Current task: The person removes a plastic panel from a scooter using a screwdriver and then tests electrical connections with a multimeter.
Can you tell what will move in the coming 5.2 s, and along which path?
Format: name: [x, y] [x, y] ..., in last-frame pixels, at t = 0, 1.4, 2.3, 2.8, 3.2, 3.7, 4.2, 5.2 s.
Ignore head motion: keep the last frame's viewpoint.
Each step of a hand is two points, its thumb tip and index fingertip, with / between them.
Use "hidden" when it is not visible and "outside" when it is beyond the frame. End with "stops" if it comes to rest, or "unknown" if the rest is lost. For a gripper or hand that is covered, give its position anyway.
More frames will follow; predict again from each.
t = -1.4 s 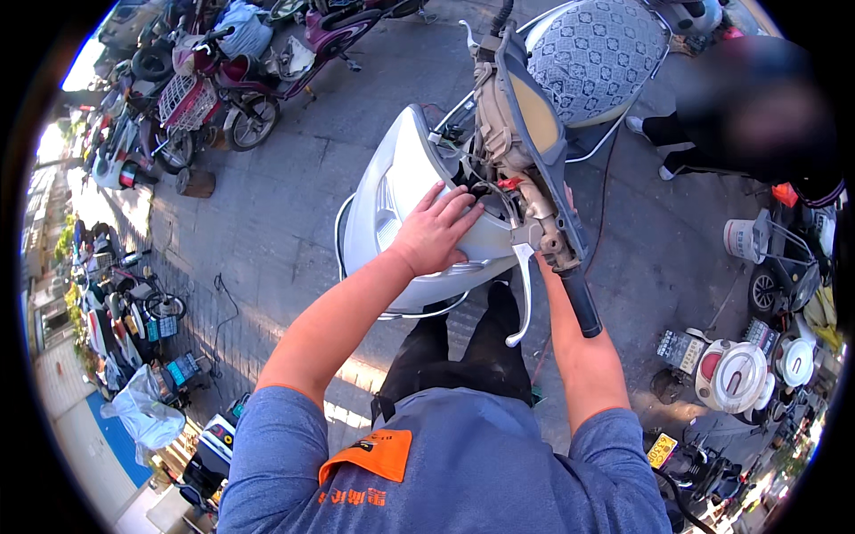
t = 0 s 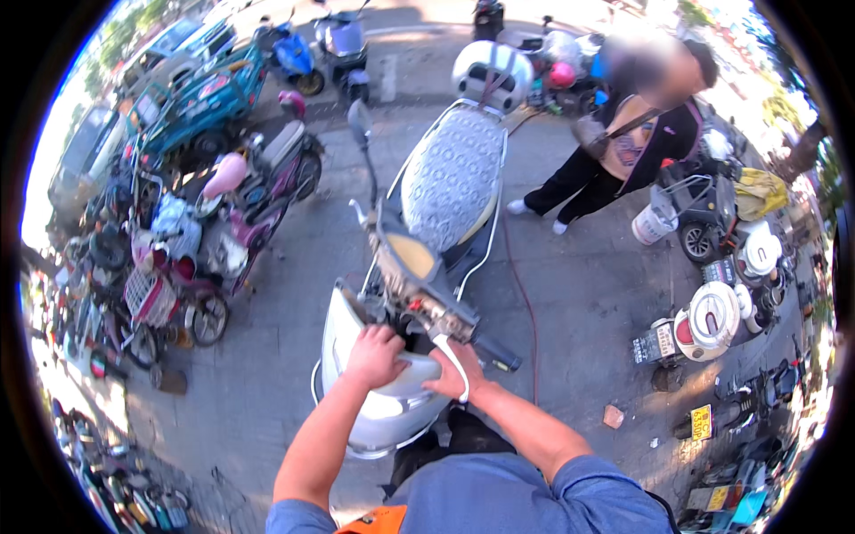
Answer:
silver scooter front panel with headlight: [374, 380] [362, 401] [370, 373] [382, 370] [393, 370] [378, 385] [369, 414] [310, 446]
left hand: [405, 366]/[401, 345] [306, 344]/[316, 346] [324, 322]/[331, 334] [329, 430]/[342, 430] [366, 440]/[368, 435] [359, 449]/[361, 443] [364, 482]/[369, 472] [311, 472]/[322, 461]
right hand: [426, 383]/[436, 357] [440, 415]/[447, 394] [446, 382]/[456, 368] [454, 356]/[460, 347] [465, 333]/[466, 325] [437, 328]/[446, 325] [393, 431]/[408, 410] [339, 479]/[335, 459]

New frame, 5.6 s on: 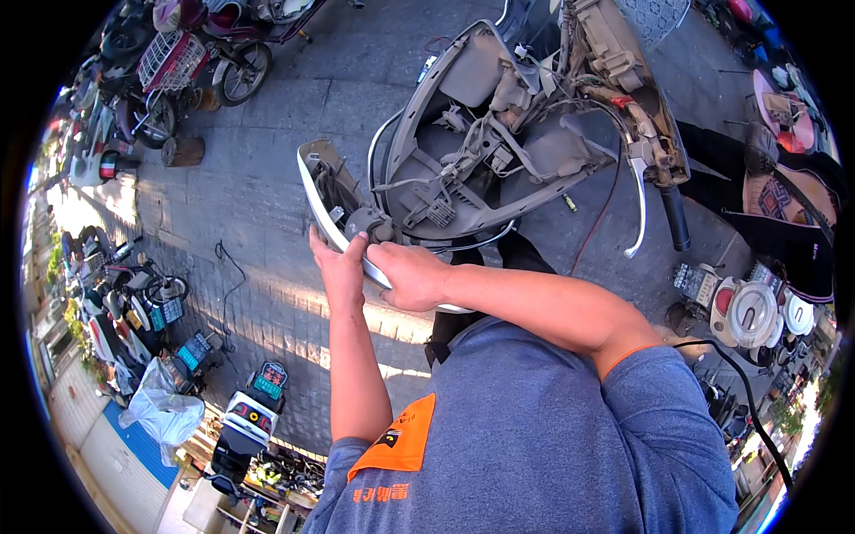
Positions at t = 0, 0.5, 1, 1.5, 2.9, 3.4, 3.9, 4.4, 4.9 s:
silver scooter front panel with headlight: [350, 234] [363, 260] [361, 258] [366, 255] [369, 256] [377, 251] [387, 247] [393, 256] [398, 249]
gray wiring harness with connector: [452, 171] [452, 171] [434, 176] [445, 179] [446, 184] [454, 189] stops
left hand: [360, 231]/[311, 223] [347, 266]/[321, 227] [342, 273]/[317, 228] [346, 274]/[320, 229] [356, 275]/[324, 231] [370, 262]/[329, 224] [385, 258]/[337, 221] [397, 269]/[344, 232] [404, 265]/[350, 228]
right hand: [390, 293]/[379, 262] [378, 248]/[387, 243] [440, 162]/[435, 165] [451, 162]/[444, 168] [451, 167]/[445, 172] [463, 172]/[452, 179] [463, 180]/[453, 185] [461, 174]/[457, 179] [466, 178]/[458, 185]

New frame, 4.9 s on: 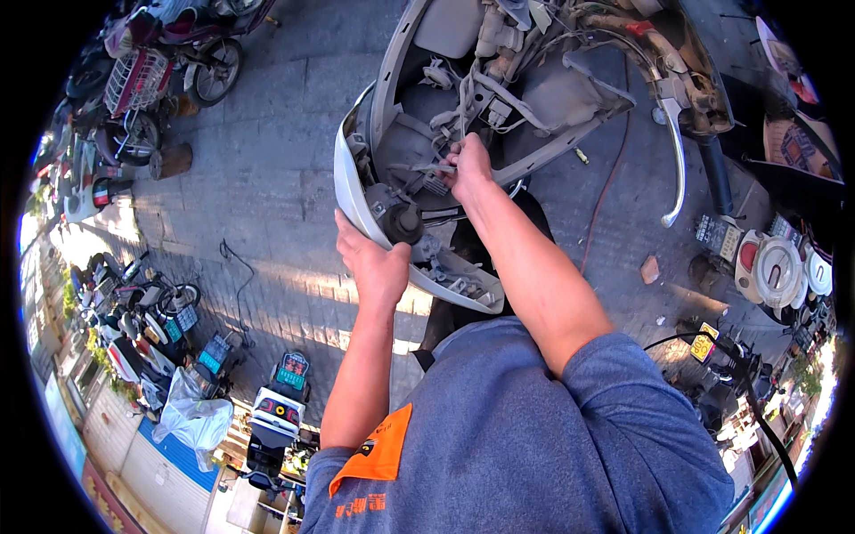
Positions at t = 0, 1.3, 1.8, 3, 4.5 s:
silver scooter front panel with headlight: [394, 227] [408, 189] [409, 179] [400, 202] [400, 202]
gray wiring harness with connector: [453, 158] [474, 153] [481, 147] [472, 122] [469, 138]
left hand: [400, 247]/[333, 214] [449, 233]/[377, 206] [467, 221]/[394, 192] [503, 142]/[479, 118] [461, 139]/[446, 143]
right hand: [461, 139]/[453, 147] [473, 136]/[472, 143] [480, 136]/[481, 145] [467, 150]/[456, 152] [461, 140]/[453, 155]

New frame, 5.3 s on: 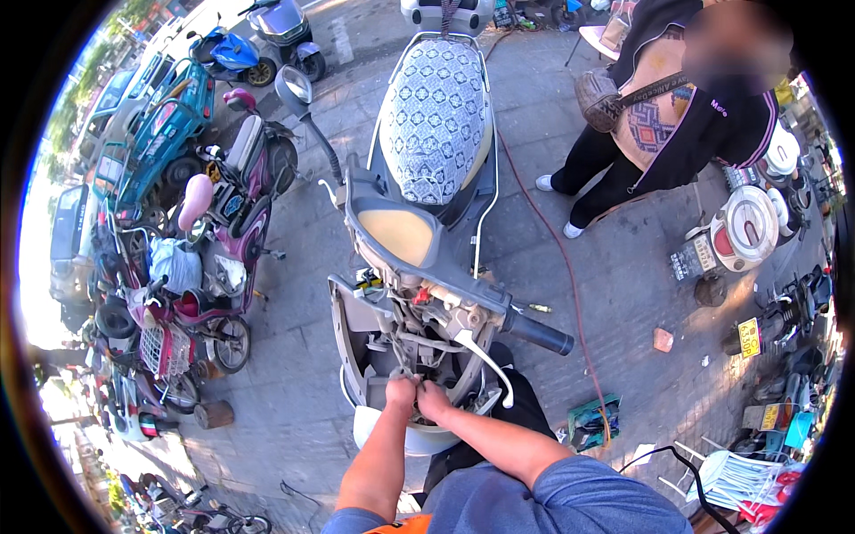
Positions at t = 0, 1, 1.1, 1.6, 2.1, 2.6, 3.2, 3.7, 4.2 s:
silver scooter front panel with headlight: [405, 437] [405, 437] [405, 437] [405, 437] [396, 445] [406, 458] [441, 447] [460, 475] [431, 513]
left hand: [416, 371]/[414, 377] [416, 377]/[408, 380] [407, 381]/[397, 382] [419, 398]/[401, 389] [410, 444]/[406, 429] [434, 463]/[418, 442] [450, 478]/[437, 455] [461, 506]/[444, 489] outside
right hand: [414, 379]/[419, 390] [405, 399]/[414, 392] [403, 402]/[409, 398] [409, 410]/[415, 412] [409, 409]/[416, 399] [438, 421]/[445, 397] [560, 399]/[560, 397] [597, 417]/[597, 415] [544, 439]/[543, 431]

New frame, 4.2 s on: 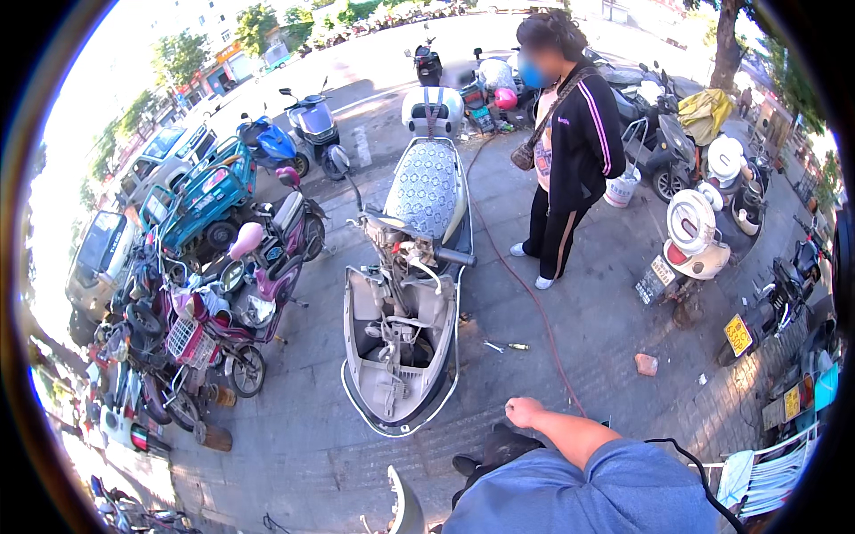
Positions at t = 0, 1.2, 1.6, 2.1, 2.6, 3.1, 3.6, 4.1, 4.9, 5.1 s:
silver scooter front panel with headlight: [405, 507] outside outside [251, 530] [201, 474] [167, 423] [172, 428] [171, 415] [169, 408] [171, 405]
left hand: outside outside outside outside [207, 482]/[205, 494] [172, 443]/[165, 447] [176, 439]/[172, 445] [177, 433]/[173, 438] [172, 417]/[170, 423] [176, 416]/[173, 422]
right hand: [508, 411]/[509, 409] [387, 431]/[390, 431] [346, 422]/[350, 419] [273, 392]/[279, 390] [269, 382]/[276, 381] [251, 371]/[257, 372] [238, 361]/[243, 360] [179, 367]/[181, 362] [180, 370]/[184, 356] [184, 370]/[189, 356]

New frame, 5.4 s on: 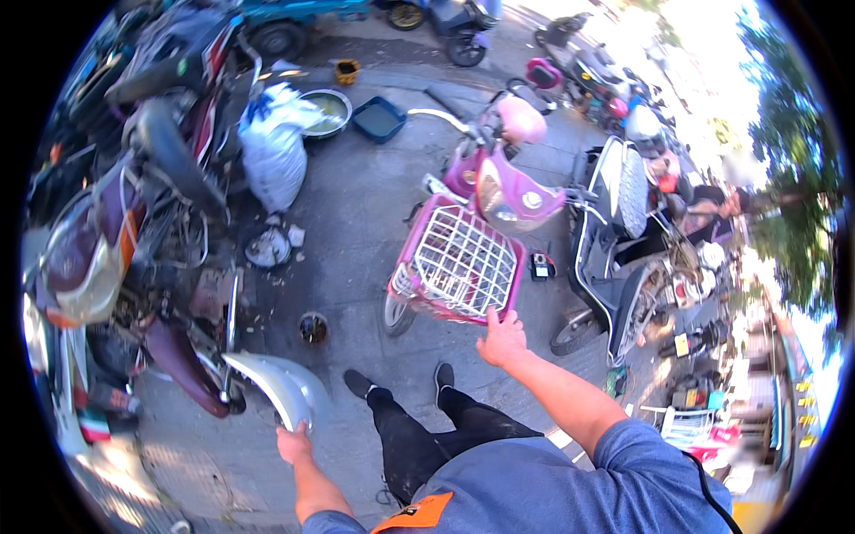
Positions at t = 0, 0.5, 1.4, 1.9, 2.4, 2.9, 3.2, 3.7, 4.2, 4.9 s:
silver scooter front panel with headlight: [287, 392] [295, 375] [289, 376] [293, 383] [301, 382] stops
left hand: [305, 416]/[289, 424] [317, 417]/[301, 427] [311, 424]/[284, 416] [332, 420]/[310, 414] [416, 414]/[396, 407] [486, 350]/[473, 349] [572, 360]/[561, 364] [599, 377]/[593, 391] [604, 392]/[607, 399] [540, 312]/[531, 310]
right hand: [484, 340]/[500, 307] [499, 334]/[514, 301] [478, 343]/[496, 316] [501, 366]/[505, 338] [552, 441]/[549, 440] [562, 451]/[562, 451] [583, 452]/[583, 450] [607, 414]/[604, 412] [626, 378]/[625, 373] [636, 349]/[638, 343]

